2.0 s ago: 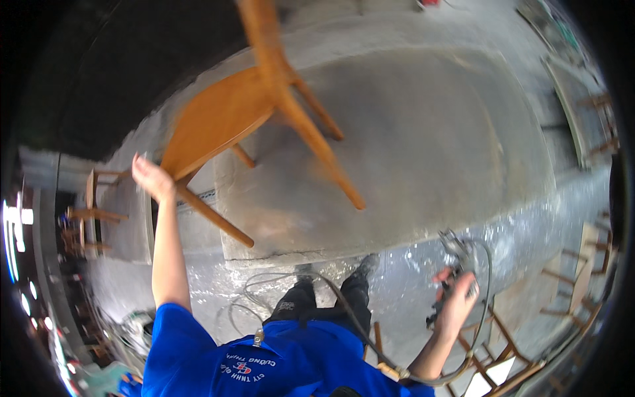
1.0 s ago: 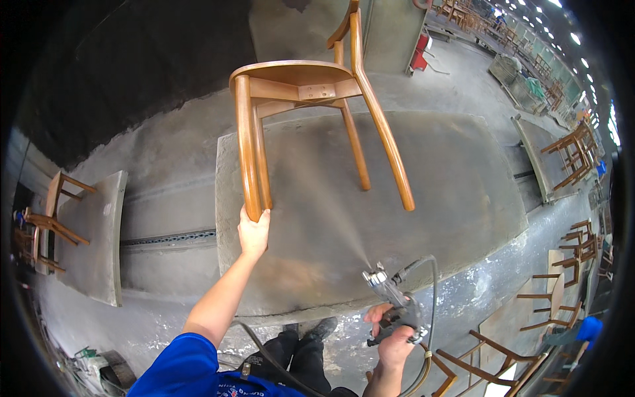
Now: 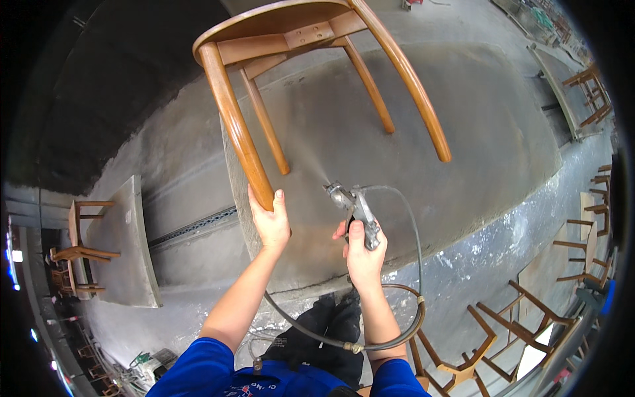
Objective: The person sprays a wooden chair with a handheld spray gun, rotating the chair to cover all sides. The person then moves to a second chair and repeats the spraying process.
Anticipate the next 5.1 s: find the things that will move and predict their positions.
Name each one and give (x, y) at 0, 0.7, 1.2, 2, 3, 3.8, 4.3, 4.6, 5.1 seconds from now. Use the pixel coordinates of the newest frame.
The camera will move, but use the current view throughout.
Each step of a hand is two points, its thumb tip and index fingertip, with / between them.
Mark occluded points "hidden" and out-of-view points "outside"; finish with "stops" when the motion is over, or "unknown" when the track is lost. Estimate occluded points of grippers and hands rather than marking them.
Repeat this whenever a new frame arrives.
wooden chair with rounded seat: (293, 45) (308, 55) (319, 72) (390, 131) (390, 131) (390, 131) (390, 131) (417, 129) (392, 139)
metal spray gun: (357, 210) (382, 281) (409, 288) outside outside (534, 334) hidden hidden hidden
dark spray gun hose: (352, 347) (366, 385) (350, 390) outside outside outside hidden hidden hidden
left hand: (282, 190)/(249, 185) (293, 217)/(265, 206) (314, 241)/(287, 224) (329, 266)/(321, 248) (316, 370)/(306, 374) (410, 372)/(405, 382) (293, 206)/(316, 208) (308, 125)/(336, 123) (288, 144)/(310, 137)
right hand: (353, 223)/(347, 215) (381, 281)/(373, 287) (399, 293)/(406, 284) outside outside (542, 329)/(524, 336) unknown

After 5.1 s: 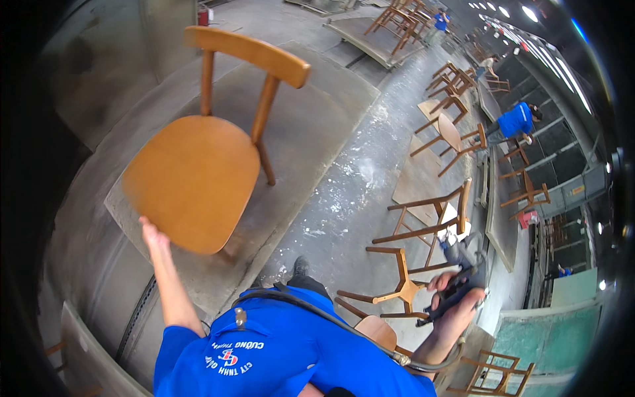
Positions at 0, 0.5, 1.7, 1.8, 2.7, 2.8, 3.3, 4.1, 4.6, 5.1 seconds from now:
wooden chair with rounded seat: (196, 177) (161, 228) (209, 163) (211, 162) (231, 153) (232, 154) (237, 151) (229, 107) (236, 94) (204, 105)
metal spray gun: (463, 273) (431, 195) (407, 186) (410, 182) (384, 206) (383, 212) (395, 213) (418, 249) (431, 151) (413, 147)
dark spray gun hose: (400, 357) (416, 294) (394, 291) (390, 290) (386, 303) (386, 304) (393, 304) (387, 325) (421, 208) (436, 174)
left hand: (140, 216)/(151, 205) (138, 299)/(141, 283) (216, 235)/(215, 206) (216, 236)/(217, 206) (267, 213)/(267, 189) (267, 212)/(267, 189) (268, 210)/(268, 185) (218, 118)/(199, 101) (179, 108)/(158, 107) (153, 121)/(133, 127)
right hand: (485, 296)/(450, 278) (455, 201)/(424, 201) (430, 209)/(399, 197) (428, 205)/(401, 192) (425, 243)/(372, 218) (433, 240)/(374, 236) (422, 222)/(391, 227) (431, 249)/(410, 253) (453, 151)/(423, 160) (416, 139)/(413, 152)

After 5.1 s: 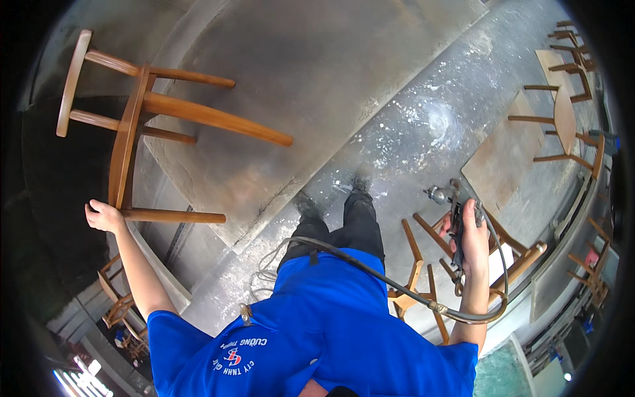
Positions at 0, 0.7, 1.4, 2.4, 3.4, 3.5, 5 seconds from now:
wooden chair with rounded seat: (134, 129) (118, 129) (121, 120) (186, 143) (200, 114) stops
metal spray gun: (456, 211) (311, 83) (356, 163) (328, 268) (284, 358) (273, 361) (251, 346)
dark spray gun hose: (435, 307) (342, 168) (354, 237) (320, 328) (263, 382) (254, 382) (229, 344)
left hand: (92, 200)/(87, 204) (76, 204)/(73, 201) (72, 192)/(71, 178) (197, 210)/(157, 194) (210, 251)/(212, 249) (209, 249)/(210, 247) (193, 242)/(197, 241)
right hand: (471, 198)/(453, 216) (328, 88)/(312, 88) (358, 160)/(351, 175) (334, 269)/(327, 271) (282, 364)/(289, 348) (268, 368)/(278, 351) (248, 350)/(252, 340)

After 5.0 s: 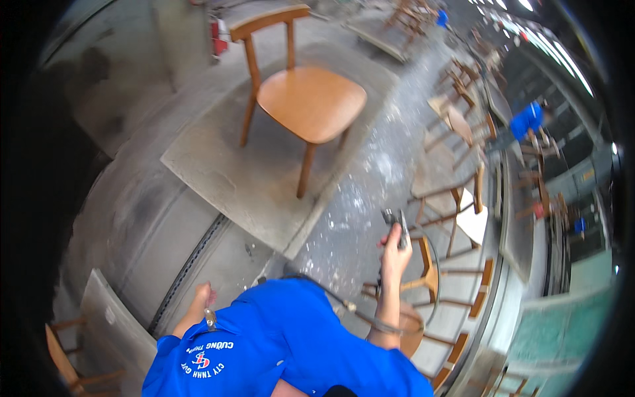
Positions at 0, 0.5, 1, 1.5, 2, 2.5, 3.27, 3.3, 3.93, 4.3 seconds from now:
metal spray gun: (397, 226) (307, 188) (221, 155) (178, 134) (197, 157) (211, 163) (258, 101) (260, 101) (323, 73) (246, 164)
dark spray gun hose: (349, 307) (343, 290) (289, 283) (213, 294) (218, 291) (244, 264) (279, 264) (282, 262) (322, 247) (328, 249)
left hand: (209, 283)/(211, 287) (249, 272)/(248, 259) (230, 240)/(228, 251) (167, 240)/(173, 251) (152, 254)/(161, 263) (164, 246)/(173, 256) (180, 237)/(186, 247) (181, 236)/(187, 247) (206, 227)/(208, 238) (204, 261)/(210, 271)
right hand: (399, 225)/(390, 234) (304, 208)/(307, 160) (223, 176)/(214, 132) (190, 154)/(173, 119) (206, 174)/(195, 144) (214, 174)/(212, 144) (259, 115)/(259, 86) (259, 114)/(260, 86) (315, 88)/(328, 57) (242, 169)/(241, 164)

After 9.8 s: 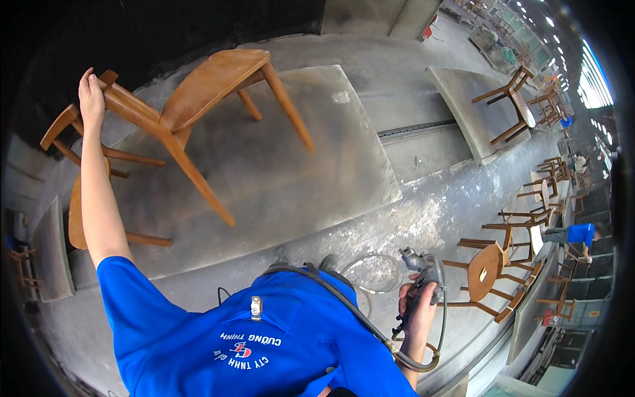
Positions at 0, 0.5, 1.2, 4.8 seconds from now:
metal spray gun: (424, 276) (414, 280) (432, 283) (386, 325)
dark spray gun hose: (392, 347) (372, 357) (373, 353) (369, 388)
left hand: (92, 75)/(92, 69) (94, 70)/(93, 69) (103, 58)/(100, 56) unknown
right hand: (436, 280)/(413, 275) (425, 290)/(404, 280) (451, 310)/(419, 280) (405, 339)/(376, 326)

